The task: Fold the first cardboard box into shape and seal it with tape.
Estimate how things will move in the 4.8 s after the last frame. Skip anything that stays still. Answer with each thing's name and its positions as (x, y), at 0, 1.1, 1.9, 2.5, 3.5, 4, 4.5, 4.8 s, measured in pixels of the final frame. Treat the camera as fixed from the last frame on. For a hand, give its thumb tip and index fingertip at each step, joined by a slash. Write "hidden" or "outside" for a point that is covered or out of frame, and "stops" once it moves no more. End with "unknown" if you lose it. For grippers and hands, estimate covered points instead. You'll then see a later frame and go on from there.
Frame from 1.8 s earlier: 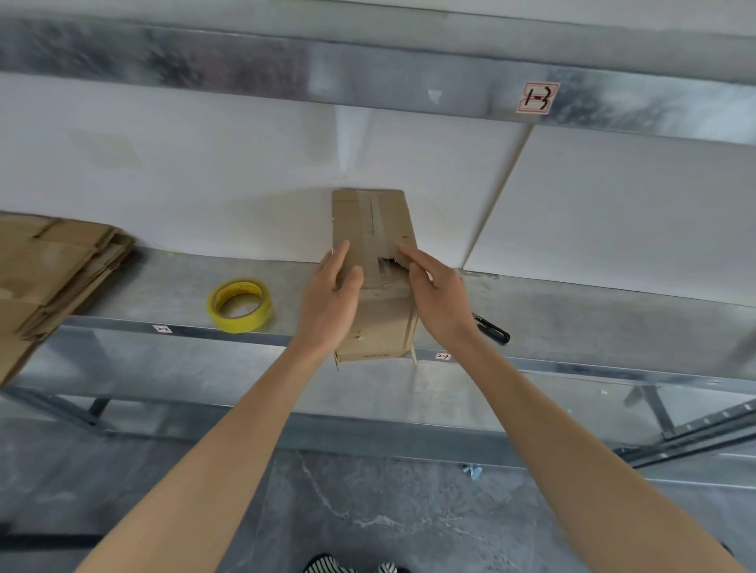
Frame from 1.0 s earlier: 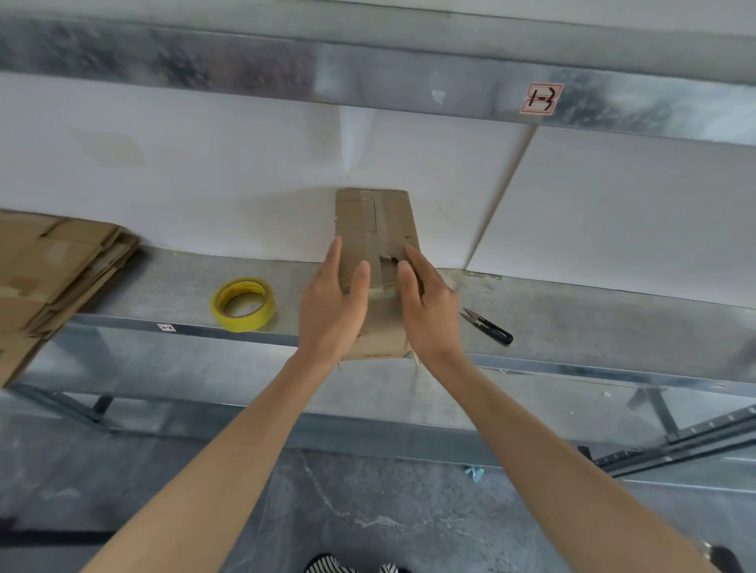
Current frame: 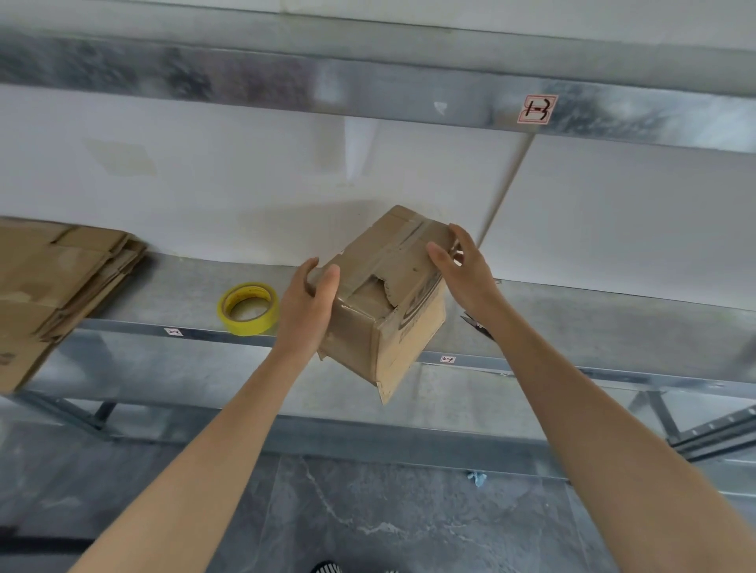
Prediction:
cardboard box with black printed logo: (383, 298) (371, 295) (376, 286) stops
yellow tape roll: (248, 308) (248, 308) (248, 308) (248, 308) (291, 251) (313, 255) (264, 308) (282, 285)
left hand: (334, 262)/(321, 254) (306, 253)/(282, 240) (366, 259)/(344, 229) (317, 253)/(317, 242) (302, 274)/(303, 270) (328, 249)/(300, 264) (270, 277)/(238, 305) (295, 275)/(264, 284)
right hand: (430, 242)/(445, 225) (428, 255)/(440, 230) (410, 265)/(413, 245) (384, 268)/(394, 246) (321, 251)/(324, 233) (372, 231)/(368, 227) (446, 247)/(443, 247) (461, 279)/(460, 280)

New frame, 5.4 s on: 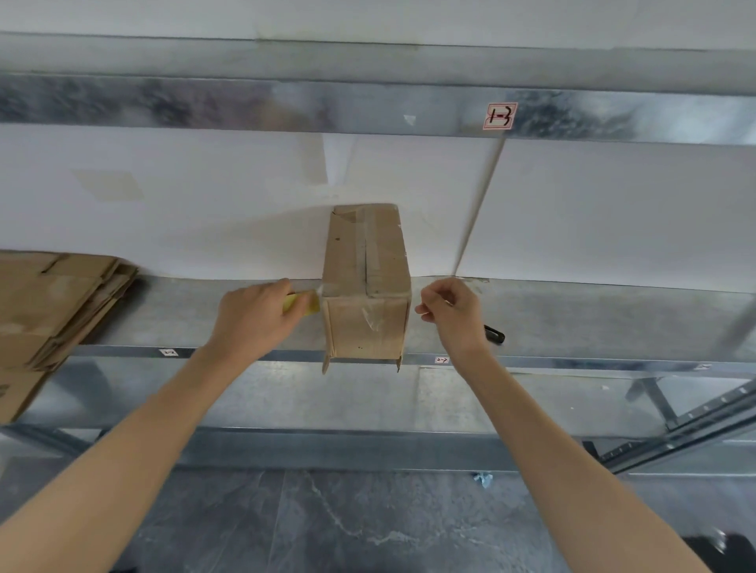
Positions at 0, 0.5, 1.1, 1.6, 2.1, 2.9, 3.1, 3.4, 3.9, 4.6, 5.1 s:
yellow tape roll: (297, 302) (316, 310) (379, 311) (401, 310) (389, 314) (395, 335) (404, 340) (407, 344) (409, 347) (402, 340) (403, 322)
black thread snips: (493, 334) (493, 334) (493, 334) (493, 334) (493, 334) (493, 334) (480, 317) (482, 307) (450, 310) (454, 316) (457, 323)
left hand: (308, 295)/(280, 311) (330, 302)/(303, 322) (387, 314)/(382, 324) (411, 312)/(408, 314) (400, 316)/(390, 316) (405, 311)/(412, 315) (402, 314)/(416, 317) (405, 315)/(419, 317) (413, 309)/(423, 321) (420, 314)/(420, 321) (410, 313)/(422, 323)
right hand: (428, 293)/(426, 295) (429, 263)/(426, 263) (408, 239)/(416, 231) (384, 273)/(397, 229) (386, 276)/(396, 236) (467, 302)/(475, 291) (475, 331)/(484, 328) (478, 317)/(484, 324) (447, 314)/(443, 322) (458, 322)/(456, 327) (457, 324)/(462, 313)

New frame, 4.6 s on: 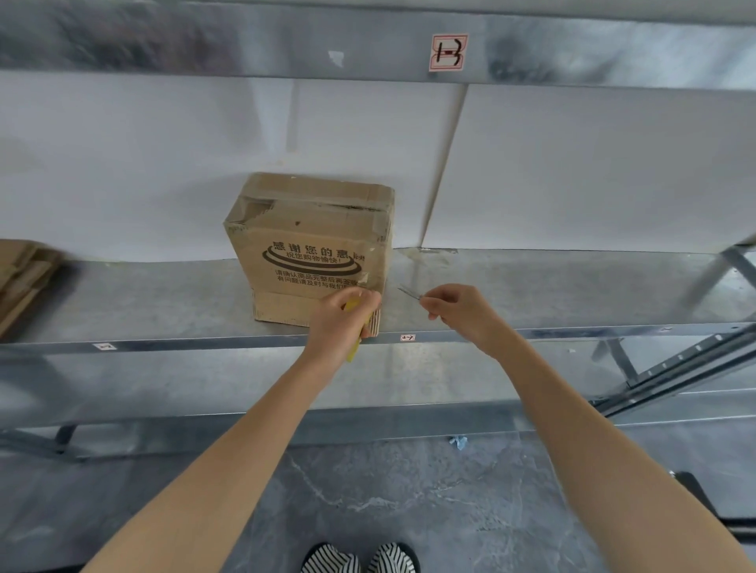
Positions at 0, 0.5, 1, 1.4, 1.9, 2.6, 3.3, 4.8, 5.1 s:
cardboard box with black printed logo: (313, 248) (313, 248) (317, 251) (310, 257) (309, 259) (308, 259) (314, 263) (333, 259) (331, 260)
yellow tape roll: (356, 325) (355, 306) (341, 309) (278, 309) (180, 308) stops
black thread snips: (412, 295) (422, 299) (431, 311) stops
left hand: (377, 294)/(379, 301) (367, 293)/(380, 303) (361, 298)/(368, 306) (291, 296)/(309, 301) (203, 328)/(201, 278) (258, 298)/(254, 267) (321, 301)/(318, 310) (303, 252)/(285, 229) (302, 251)/(279, 219)
right hand: (421, 299)/(419, 304) (423, 300)/(428, 287) (379, 206)/(371, 191) (362, 213)/(361, 195) (367, 219)/(361, 204) (364, 227)/(358, 213) (357, 239)/(362, 212) (336, 307)/(362, 239) (328, 306)/(360, 234)

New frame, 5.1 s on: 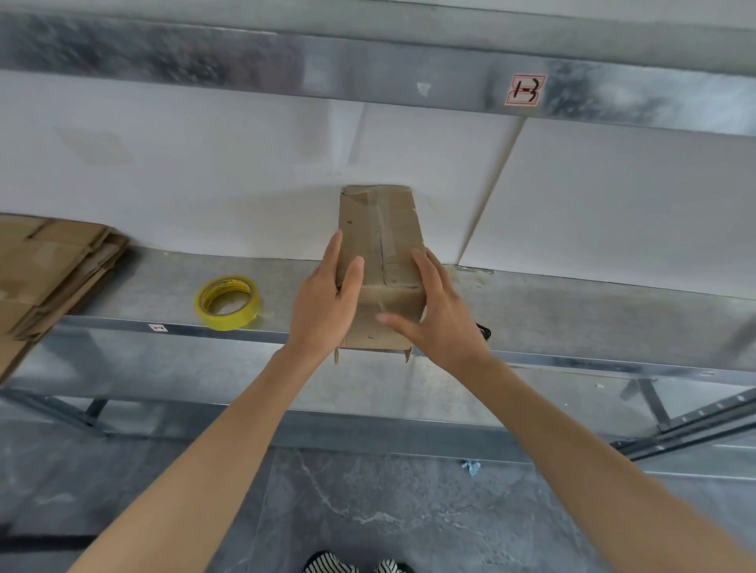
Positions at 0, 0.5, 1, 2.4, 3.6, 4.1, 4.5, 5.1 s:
cardboard box with black printed logo: (380, 268) (380, 269) (377, 275) (364, 279) (434, 288) (649, 321) outside outside
left hand: (357, 257)/(337, 226) (348, 254)/(356, 237) (348, 256)/(348, 232) (386, 285)/(384, 240) (394, 309)/(394, 235) (639, 347)/(610, 267) outside outside
right hand: (376, 311)/(411, 247) (422, 256)/(417, 238) (432, 272)/(421, 254) (399, 259)/(391, 255) (491, 312)/(498, 261) (728, 339)/(728, 295) outside outside

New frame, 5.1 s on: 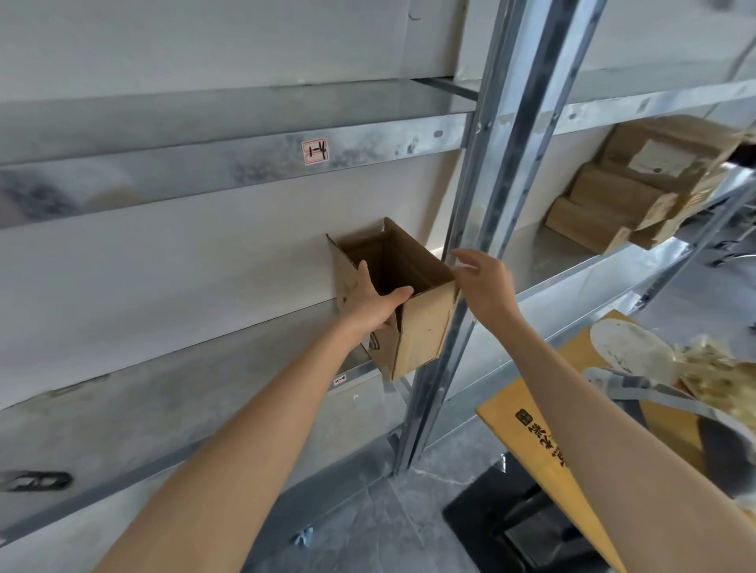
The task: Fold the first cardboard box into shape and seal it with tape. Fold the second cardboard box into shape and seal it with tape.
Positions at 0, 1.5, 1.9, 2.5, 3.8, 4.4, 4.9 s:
cardboard box with black printed logo: (399, 301) hidden hidden hidden hidden (91, 389) (91, 389)
right hand: (456, 266)/(452, 250) outside unknown

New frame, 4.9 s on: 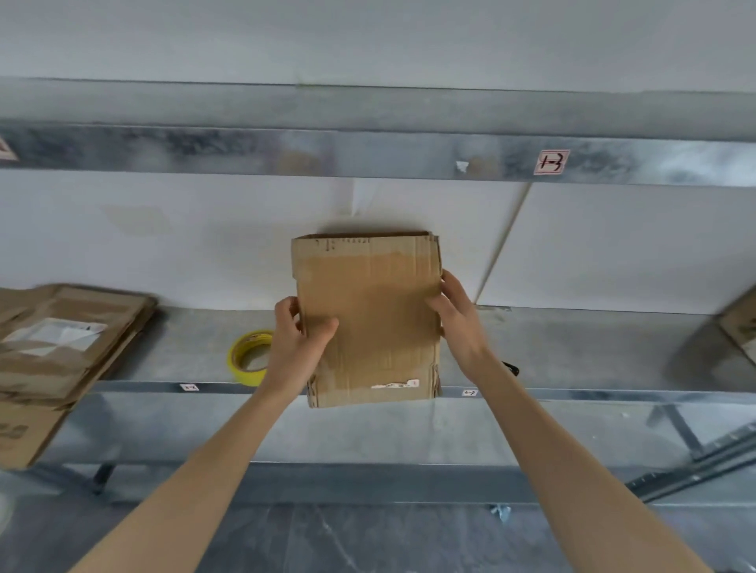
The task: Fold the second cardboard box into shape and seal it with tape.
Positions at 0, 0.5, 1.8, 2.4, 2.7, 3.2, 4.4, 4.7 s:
yellow tape roll: (252, 358) (252, 358) (252, 358) (252, 358) (252, 358) (260, 356) (358, 293) (342, 287)
plain cardboard box with white label scrap: (369, 319) (363, 321) (375, 332) (379, 343) (378, 342) (375, 342) (380, 349) (380, 349)
left hand: (333, 318)/(308, 297) (303, 286)/(315, 298) (331, 288)/(345, 279) (333, 306)/(341, 299) (336, 305)/(341, 299) (255, 377)/(256, 382) (369, 286)/(338, 303) (362, 273)/(319, 289)
right hand: (426, 295)/(424, 267) (426, 285)/(425, 302) (435, 293)/(427, 285) (419, 307)/(424, 308) (360, 309)/(361, 289) (359, 311)/(361, 295) (385, 285)/(383, 298) (398, 288)/(394, 299)

